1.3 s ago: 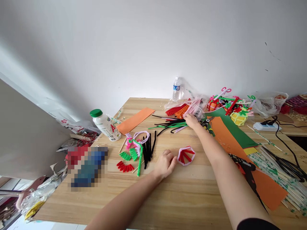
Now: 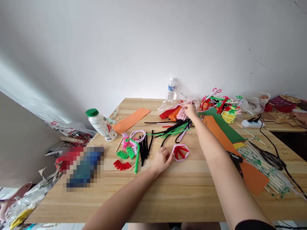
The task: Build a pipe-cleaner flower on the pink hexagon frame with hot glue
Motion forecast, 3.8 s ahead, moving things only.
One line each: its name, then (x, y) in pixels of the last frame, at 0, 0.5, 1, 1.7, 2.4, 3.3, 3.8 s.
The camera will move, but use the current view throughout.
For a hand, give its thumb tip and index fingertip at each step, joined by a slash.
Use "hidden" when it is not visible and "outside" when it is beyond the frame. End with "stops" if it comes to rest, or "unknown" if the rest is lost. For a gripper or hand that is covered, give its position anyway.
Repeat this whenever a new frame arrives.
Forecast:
single pink pipe cleaner: hidden hidden hidden (184, 112) (184, 109) (253, 105) (194, 143)
bundle of pink pipe cleaners: (183, 112) (184, 112) (182, 113) (184, 109) (183, 114) (182, 113) (178, 117)
left hand: (173, 153)/(170, 159) (174, 154)/(170, 160) (174, 154)/(170, 160) (183, 125)/(185, 119) (169, 120)/(173, 122) (169, 130)/(171, 129) unknown
right hand: (186, 109)/(182, 107) (181, 115)/(179, 115) (183, 111)/(180, 111) (183, 115)/(181, 117) (184, 111)/(180, 110) (277, 97)/(275, 91) (189, 142)/(188, 143)

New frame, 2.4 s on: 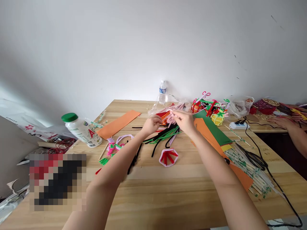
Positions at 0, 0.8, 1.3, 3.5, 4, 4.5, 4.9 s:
pink hexagon frame with red petals: (168, 158) (168, 158) hidden (161, 156) stops
single pink pipe cleaner: (172, 112) (235, 109) (181, 147) (182, 184) stops
black hot glue gun: (227, 162) (227, 162) (227, 162) (178, 160) (172, 155) (174, 157) (176, 158)
left hand: (158, 123)/(162, 125) (158, 134)/(160, 132) unknown
right hand: (172, 115)/(167, 113) (254, 103)/(253, 97) (176, 147)/(175, 147) (178, 161)/(175, 164) (173, 158)/(175, 159) (174, 161)/(175, 160) (173, 162)/(176, 166)

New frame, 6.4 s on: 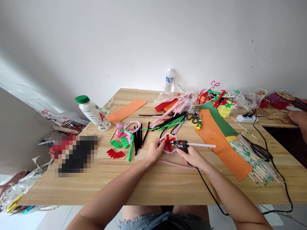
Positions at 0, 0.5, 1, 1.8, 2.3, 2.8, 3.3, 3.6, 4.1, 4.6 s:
right hand: (177, 149)/(177, 153) (175, 148)/(174, 146) (175, 150)/(174, 148) (175, 149)/(177, 150) stops

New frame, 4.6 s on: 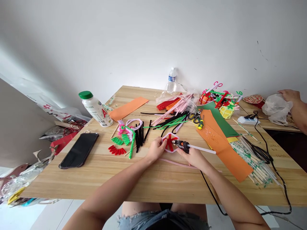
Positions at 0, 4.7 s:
single pink pipe cleaner: (187, 166) (186, 141)
black hot glue gun: (183, 146) (219, 141)
right hand: (178, 149)/(177, 148) (182, 136)/(184, 137)

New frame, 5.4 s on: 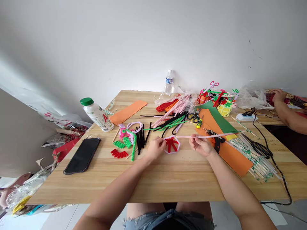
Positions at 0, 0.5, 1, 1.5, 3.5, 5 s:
single pink pipe cleaner: (204, 137) (217, 148) (264, 198) (237, 179) (222, 111) hidden
long orange paper sheet: (227, 151) (227, 151) (227, 151) (228, 146) (220, 134) (220, 134)
right hand: (196, 140)/(192, 138) (209, 149)/(205, 150) (250, 181)/(254, 180) (233, 167)/(233, 161) (206, 109)/(203, 113) unknown

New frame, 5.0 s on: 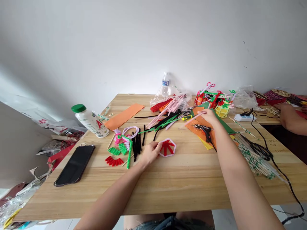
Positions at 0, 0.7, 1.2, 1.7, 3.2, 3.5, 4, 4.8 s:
single pink pipe cleaner: hidden (204, 180) (208, 185) (209, 194) (201, 183) (204, 186) stops
left hand: (162, 142)/(161, 150) (164, 152)/(169, 149) (169, 160)/(173, 160) (173, 167)/(178, 168) (173, 159)/(173, 160) (174, 161)/(172, 162) (176, 167)/(172, 167) (174, 164)/(173, 164)

